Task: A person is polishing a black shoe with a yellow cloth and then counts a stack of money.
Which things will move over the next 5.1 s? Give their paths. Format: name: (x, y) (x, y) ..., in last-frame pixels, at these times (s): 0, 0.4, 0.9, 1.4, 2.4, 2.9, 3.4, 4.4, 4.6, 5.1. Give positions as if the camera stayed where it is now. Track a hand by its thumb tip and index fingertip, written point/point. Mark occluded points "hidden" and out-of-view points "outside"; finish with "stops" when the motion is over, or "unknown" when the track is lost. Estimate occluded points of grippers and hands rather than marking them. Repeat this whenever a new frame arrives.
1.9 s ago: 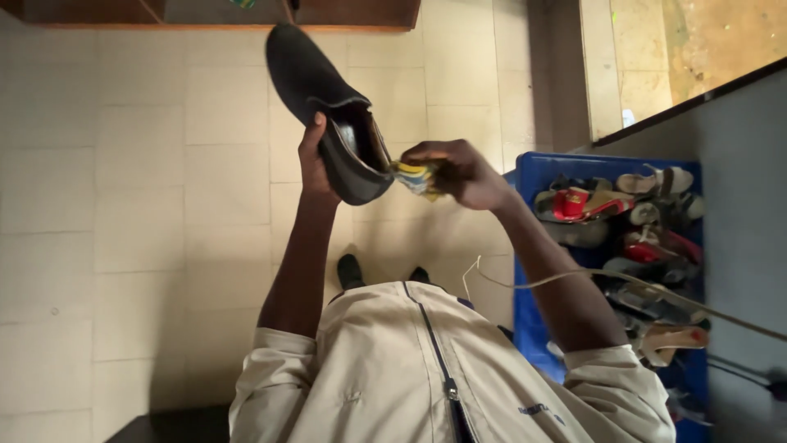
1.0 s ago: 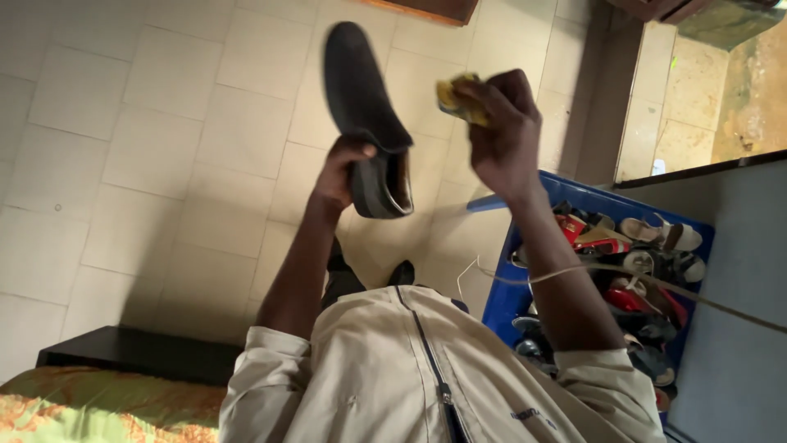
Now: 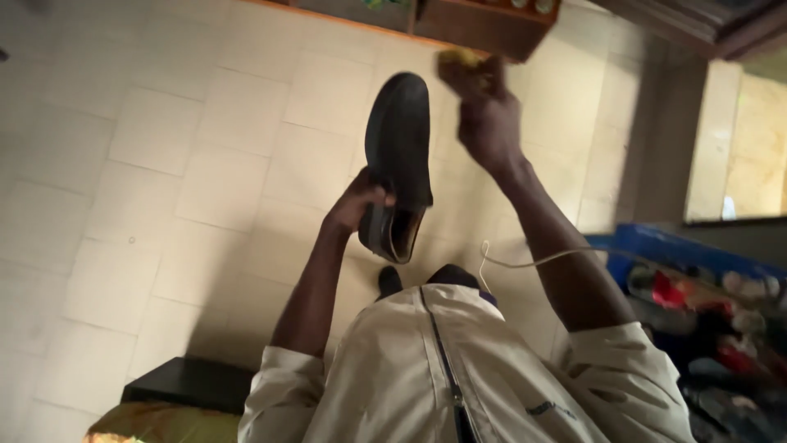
black leather slip-on shoe: (397, 166) (341, 150) (311, 46) outside outside outside outside outside outside outside
yellow patterned cloth: (459, 66) (306, 116) outside outside outside outside outside outside outside outside
left hand: (385, 194)/(394, 189) (336, 178)/(352, 145) (311, 68)/(324, 43) (292, 21)/(307, 8) outside outside outside outside outside outside
right hand: (465, 104)/(437, 70) (346, 134)/(300, 121) outside outside outside outside outside outside outside outside

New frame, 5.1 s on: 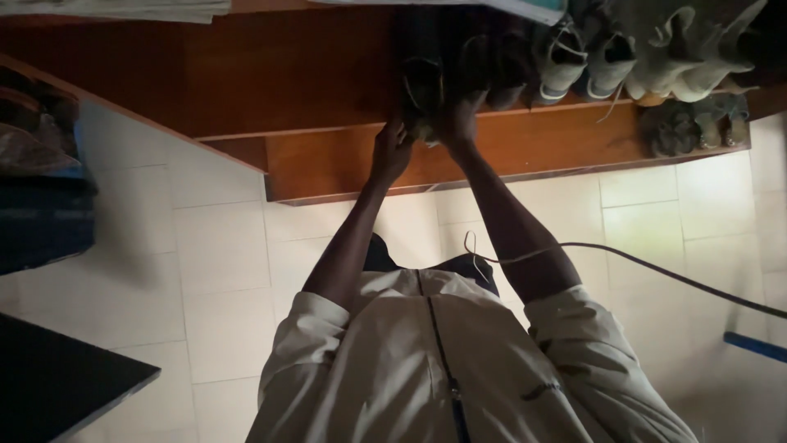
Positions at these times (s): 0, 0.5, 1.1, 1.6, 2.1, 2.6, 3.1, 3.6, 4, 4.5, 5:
black leather slip-on shoe: (422, 64) (422, 57) (407, 71) (407, 71) (407, 71) (407, 71) hidden hidden hidden hidden hidden
yellow patterned cloth: (425, 130) (428, 114) (427, 145) (476, 223) (542, 293) (587, 377) outside outside outside outside outside
left hand: (417, 131)/(413, 109) (413, 120)/(416, 106) (416, 142)/(410, 118) (469, 222)/(466, 213) (534, 285)/(528, 273) (598, 378)/(592, 351) outside/(741, 437) outside outside outside outside
right hand: (433, 103)/(449, 92) (424, 92)/(437, 86) (433, 122)/(438, 117) (490, 235)/(483, 216) (559, 286)/(551, 274) (592, 388)/(594, 359) outside/(720, 441) outside outside outside outside

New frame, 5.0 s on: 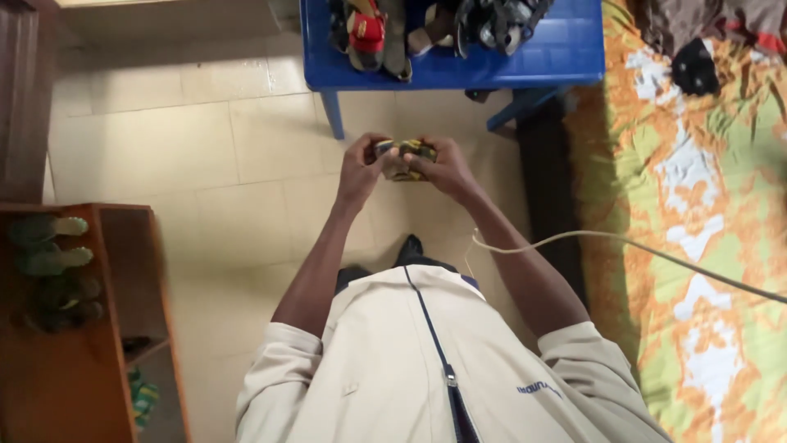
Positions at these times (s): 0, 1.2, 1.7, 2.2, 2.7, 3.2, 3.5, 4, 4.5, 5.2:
yellow patterned cloth: (405, 160) outside outside outside outside outside outside outside outside outside
black leather slip-on shoe: hidden hidden outside outside outside outside outside outside (363, 1) (368, 19)
left hand: (396, 150)/(391, 141) outside outside outside outside outside outside outside (369, 18)/(363, 17) (393, 29)/(357, 31)
right hand: (404, 161)/(408, 153) outside outside outside outside outside outside outside outside outside

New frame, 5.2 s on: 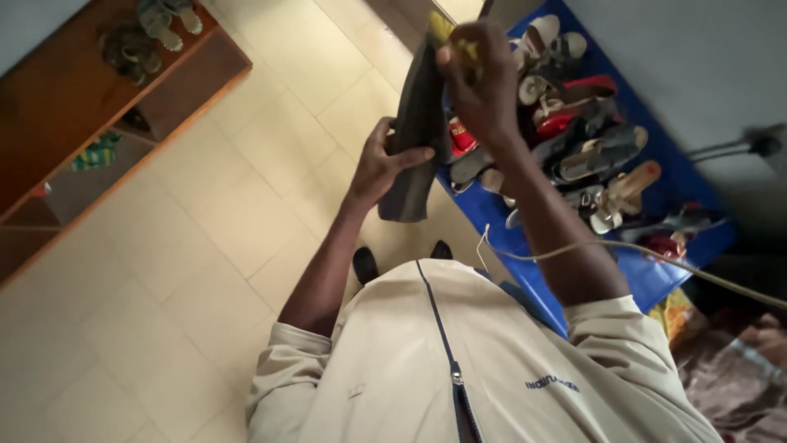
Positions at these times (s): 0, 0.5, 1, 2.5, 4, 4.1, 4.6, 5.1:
yellow patterned cloth: (453, 39) (422, 109) (432, 62) (309, 185) (309, 144) (305, 182) (305, 172) (326, 253)
black leather slip-on shoe: (419, 129) (413, 144) (409, 154) (322, 171) (324, 171) (316, 172) (312, 178) (295, 183)
left hand: (428, 154)/(415, 127) (436, 170)/(407, 142) (431, 189)/(402, 149) (301, 171)/(325, 177) (299, 162)/(318, 160) (294, 165)/(313, 170) (280, 170)/(300, 168) (264, 172)/(291, 175)
right hand: (442, 52)/(459, 37) (426, 131)/(415, 100) (444, 79)/(430, 60) (318, 223)/(294, 192) (321, 165)/(296, 133) (317, 197)/(291, 170) (319, 188)/(293, 176) (339, 263)/(309, 255)

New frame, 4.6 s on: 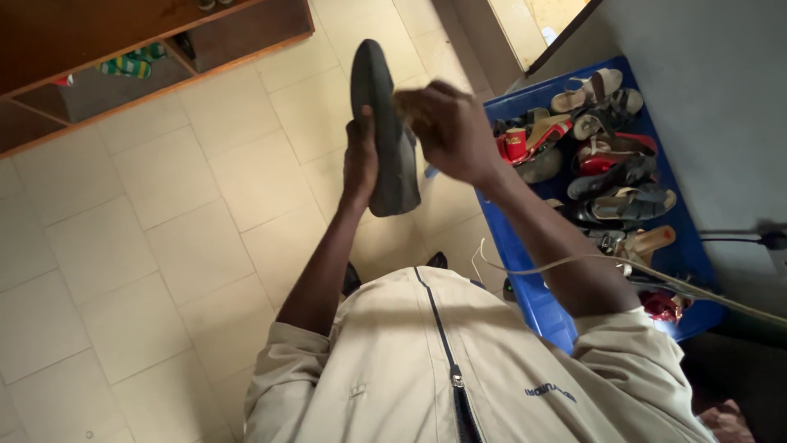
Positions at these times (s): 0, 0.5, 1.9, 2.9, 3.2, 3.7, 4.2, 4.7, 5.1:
yellow patterned cloth: (409, 107) (390, 196) (390, 210) (378, 125) (410, 82) (441, 41) (423, 68) (412, 89) (395, 65)
black leather slip-on shoe: (385, 129) (366, 130) (363, 128) (384, 141) (392, 152) (400, 153) (398, 156) (362, 148) (379, 169)
left hand: (365, 109)/(370, 120) (346, 108)/(358, 125) (337, 97)/(373, 116) (362, 142)/(379, 132) (382, 165)/(389, 141) (399, 189)/(398, 144) (388, 186)/(392, 157) (341, 180)/(367, 133) (351, 192)/(395, 141)
right hand: (415, 127)/(397, 107) (399, 209)/(374, 193) (392, 218)/(375, 214) (400, 164)/(376, 143) (432, 117)/(410, 85) (457, 67)/(435, 49) (448, 106)/(411, 65) (442, 122)/(409, 89) (420, 89)/(395, 48)

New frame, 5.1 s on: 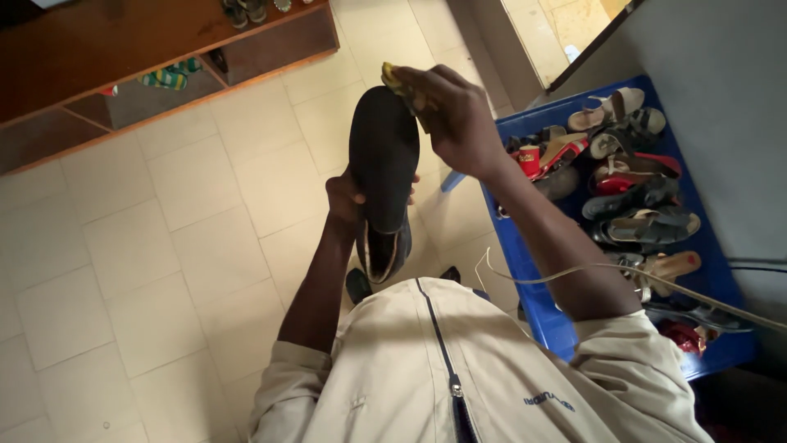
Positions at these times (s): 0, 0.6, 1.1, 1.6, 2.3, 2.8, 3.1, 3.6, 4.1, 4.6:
yellow patterned cloth: (398, 81) (433, 109) (435, 103) (430, 118) (386, 144) (335, 169) (356, 158) (413, 98) (443, 114) (418, 172)
black leather slip-on shoe: (384, 180) (386, 170) (403, 166) (395, 153) (328, 134) (308, 136) (321, 114) (378, 107) (370, 107) (350, 149)
left hand: (356, 201)/(401, 153) (359, 175)/(403, 151) (375, 171)/(416, 144) (370, 157)/(395, 144) (300, 139)/(321, 127) (281, 140)/(300, 128) (288, 112)/(335, 100) (347, 113)/(375, 108) (337, 112)/(379, 85) (327, 173)/(365, 146)
right hand: (423, 105)/(398, 66) (459, 144)/(423, 108) (460, 140)/(432, 98) (440, 137)/(432, 104) (390, 165)/(368, 140) (339, 177)/(325, 148) (358, 171)/(346, 147) (413, 123)/(410, 78) (447, 138)/(429, 117) (426, 172)/(399, 163)

